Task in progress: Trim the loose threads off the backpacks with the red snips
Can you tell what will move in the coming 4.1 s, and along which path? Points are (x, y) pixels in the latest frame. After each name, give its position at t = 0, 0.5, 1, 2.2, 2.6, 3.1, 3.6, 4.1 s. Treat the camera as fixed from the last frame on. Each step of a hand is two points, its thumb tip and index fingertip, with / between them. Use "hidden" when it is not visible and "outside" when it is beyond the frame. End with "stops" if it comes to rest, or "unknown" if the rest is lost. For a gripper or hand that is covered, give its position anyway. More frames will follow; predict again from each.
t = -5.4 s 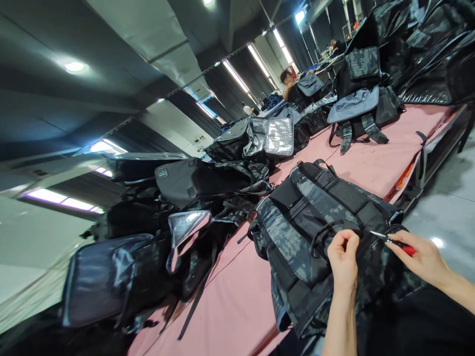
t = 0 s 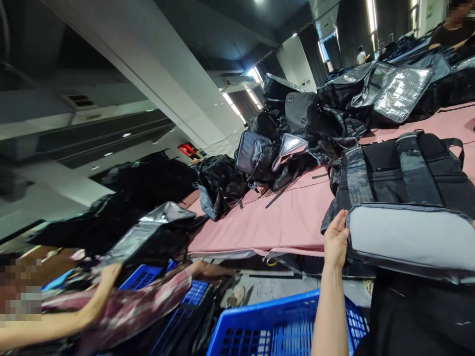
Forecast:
black and grey camouflage backpack: (405, 203) (402, 212) (394, 209) (394, 206) (394, 206) (407, 210) (411, 214) (414, 215)
red thread snips: hidden hidden (425, 280) (433, 277) (427, 283) (452, 297) outside outside
left hand: (351, 231)/(343, 212) (364, 263)/(372, 275) (395, 276)/(402, 281) (386, 280)/(388, 277) (386, 279)/(390, 276) (434, 298)/(430, 279) (428, 281)/(432, 284) (431, 284)/(433, 286)

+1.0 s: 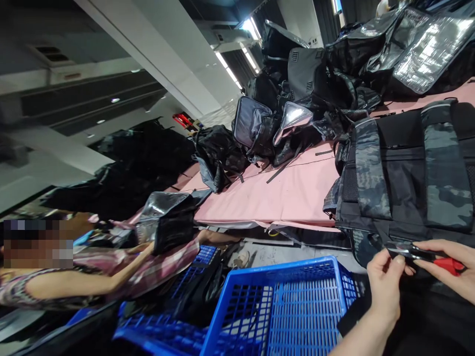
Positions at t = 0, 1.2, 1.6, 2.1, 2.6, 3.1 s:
black and grey camouflage backpack: (408, 188) (408, 185) (409, 185) (422, 190) (427, 194) (430, 196)
red thread snips: (434, 260) (442, 258) (435, 263) (459, 277) outside outside
left hand: (403, 255)/(409, 259) (393, 258)/(393, 255) (393, 257)/(395, 254) (442, 277)/(440, 260) (441, 262)/(442, 264) (442, 265)/(442, 267)
right hand: (419, 263)/(414, 249) (425, 259)/(424, 248) (423, 265)/(420, 256) unknown

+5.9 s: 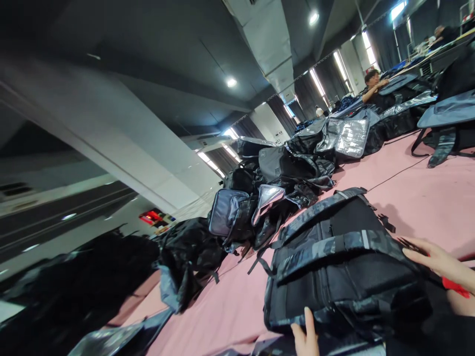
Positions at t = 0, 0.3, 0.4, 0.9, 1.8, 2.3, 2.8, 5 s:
black and grey camouflage backpack: (341, 269) (359, 260) (371, 261) (375, 259) (376, 259) (377, 260) (378, 258) (382, 255)
red thread snips: (423, 253) (437, 340) (452, 346) outside outside hidden hidden hidden
right hand: (402, 251)/(393, 241) (418, 337)/(396, 305) (425, 342)/(413, 336) outside outside/(460, 291) unknown

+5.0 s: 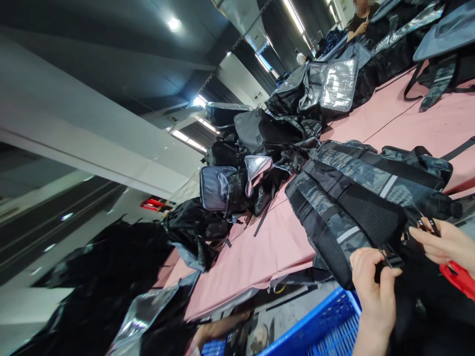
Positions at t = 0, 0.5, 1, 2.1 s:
red thread snips: hidden (416, 226) (415, 226) (416, 247)
left hand: (392, 265)/(390, 265) (388, 264)/(394, 265) (381, 245)/(389, 254) (360, 236)/(365, 229)

